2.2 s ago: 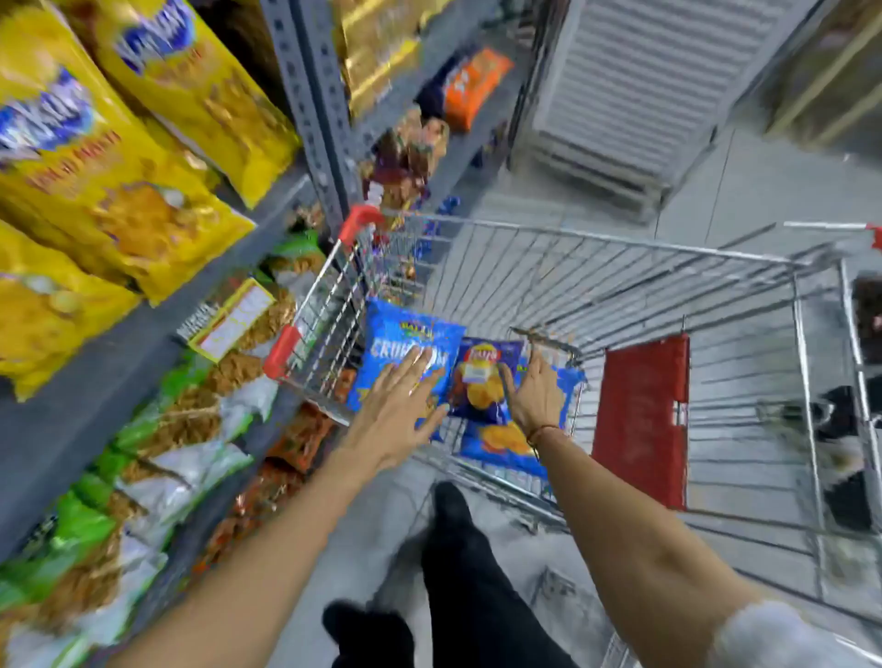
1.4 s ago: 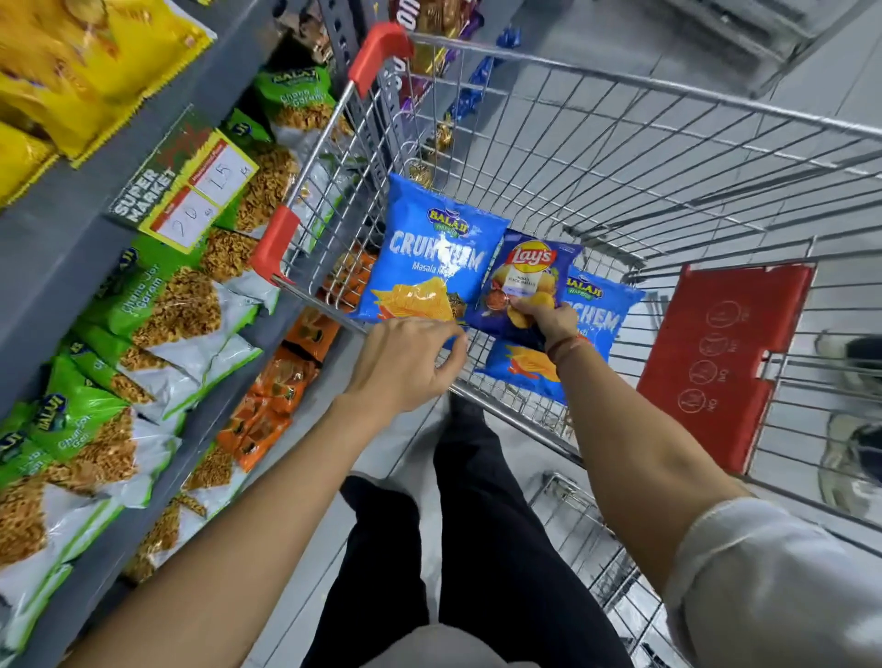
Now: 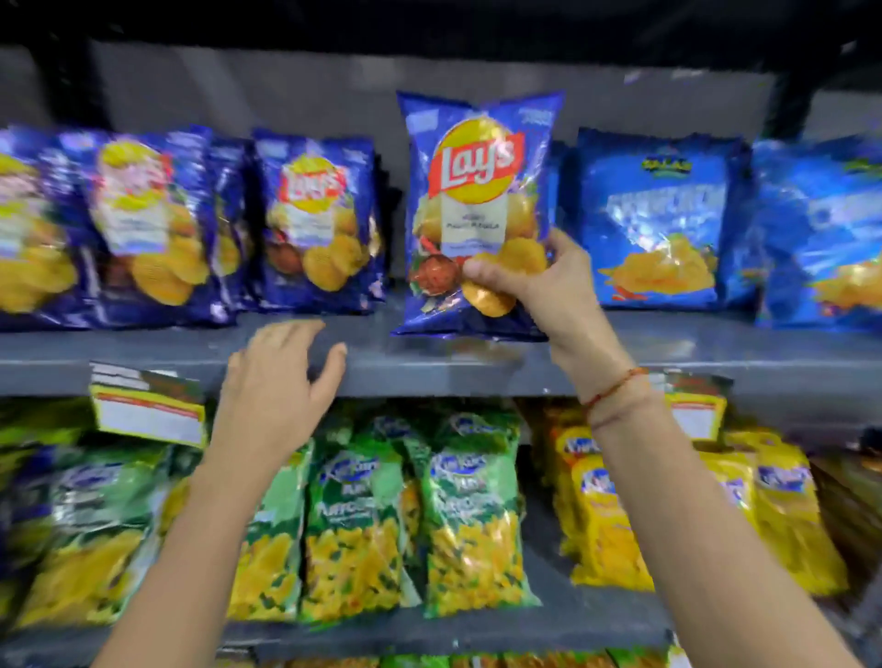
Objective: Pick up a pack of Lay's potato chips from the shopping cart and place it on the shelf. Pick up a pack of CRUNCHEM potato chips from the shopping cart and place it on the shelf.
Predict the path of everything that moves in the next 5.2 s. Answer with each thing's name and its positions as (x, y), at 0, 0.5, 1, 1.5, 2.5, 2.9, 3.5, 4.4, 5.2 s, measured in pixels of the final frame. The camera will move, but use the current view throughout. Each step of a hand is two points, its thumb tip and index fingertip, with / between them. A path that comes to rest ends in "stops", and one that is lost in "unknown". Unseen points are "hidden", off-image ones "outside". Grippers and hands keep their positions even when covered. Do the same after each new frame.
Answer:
dark blue Lay's chips pack: (474, 216) (349, 241) (326, 239) hidden hidden hidden hidden (339, 245) (339, 245)
blue CRUNCHEM chips pack: outside outside outside outside outside outside outside outside (685, 235)
left hand: (345, 346)/(321, 332) (316, 361)/(293, 360) (314, 362)/(298, 352) (659, 562)/(650, 543) outside outside outside (868, 268)/(773, 205) (691, 269)/(600, 231)
right hand: (462, 272)/(501, 245) (331, 278)/(374, 251) (342, 286)/(399, 255) (773, 525)/(800, 512) outside outside outside outside (724, 248)/(749, 238)

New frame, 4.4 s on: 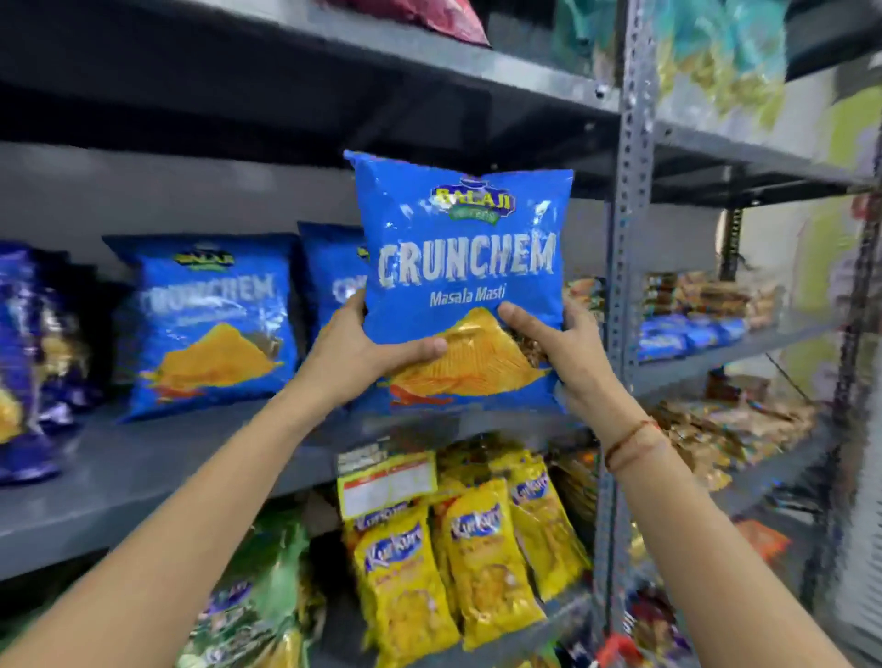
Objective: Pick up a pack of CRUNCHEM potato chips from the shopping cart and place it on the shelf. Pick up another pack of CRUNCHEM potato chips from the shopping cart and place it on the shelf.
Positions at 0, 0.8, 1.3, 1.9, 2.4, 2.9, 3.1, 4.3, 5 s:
blue CRUNCHEM chips pack: (462, 287) (386, 315) (407, 318) stops
blue CRUNCHEM chips pack: outside outside outside outside outside outside outside (297, 258) (220, 338)
left hand: (450, 344)/(411, 294) (389, 345)/(326, 315) (542, 519)/(530, 486) outside outside outside outside (251, 304)/(221, 278) (186, 356)/(152, 350)
right hand: (494, 314)/(506, 297) (417, 321)/(444, 308) (616, 508)/(633, 491) outside outside outside outside (317, 275)/(347, 264) (232, 327)/(293, 297)

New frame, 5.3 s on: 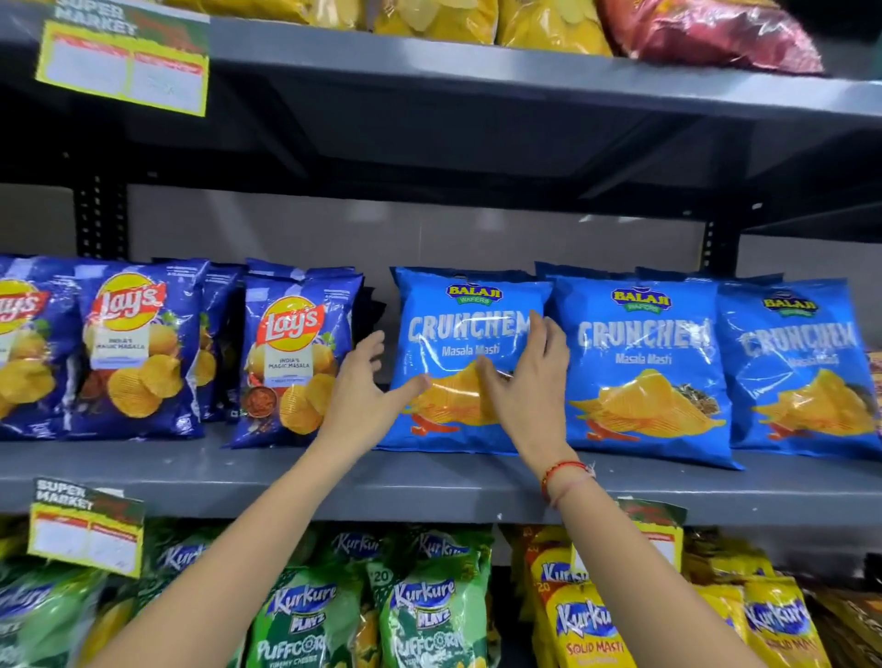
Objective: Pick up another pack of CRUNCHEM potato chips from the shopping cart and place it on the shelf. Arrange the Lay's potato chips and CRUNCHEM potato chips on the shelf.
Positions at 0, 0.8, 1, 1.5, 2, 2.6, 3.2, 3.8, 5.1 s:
dark blue Lay's chips pack: (295, 358) (295, 357) (289, 354) (281, 351) (283, 354) (262, 360) stops
left hand: (426, 375)/(381, 328) (275, 436)/(248, 374) (256, 432)/(232, 375) (232, 420)/(209, 384) (184, 419)/(198, 387) (410, 322)/(399, 344) (443, 335)/(424, 334) (560, 347)/(528, 303) (613, 367)/(559, 379)
right hand: (484, 355)/(532, 313) (297, 425)/(346, 354) (290, 422)/(332, 357) (278, 421)/(320, 364) (291, 422)/(325, 373) (507, 327)/(548, 335) (519, 327)/(530, 339) (609, 335)/(661, 310) (703, 339)/(704, 358)

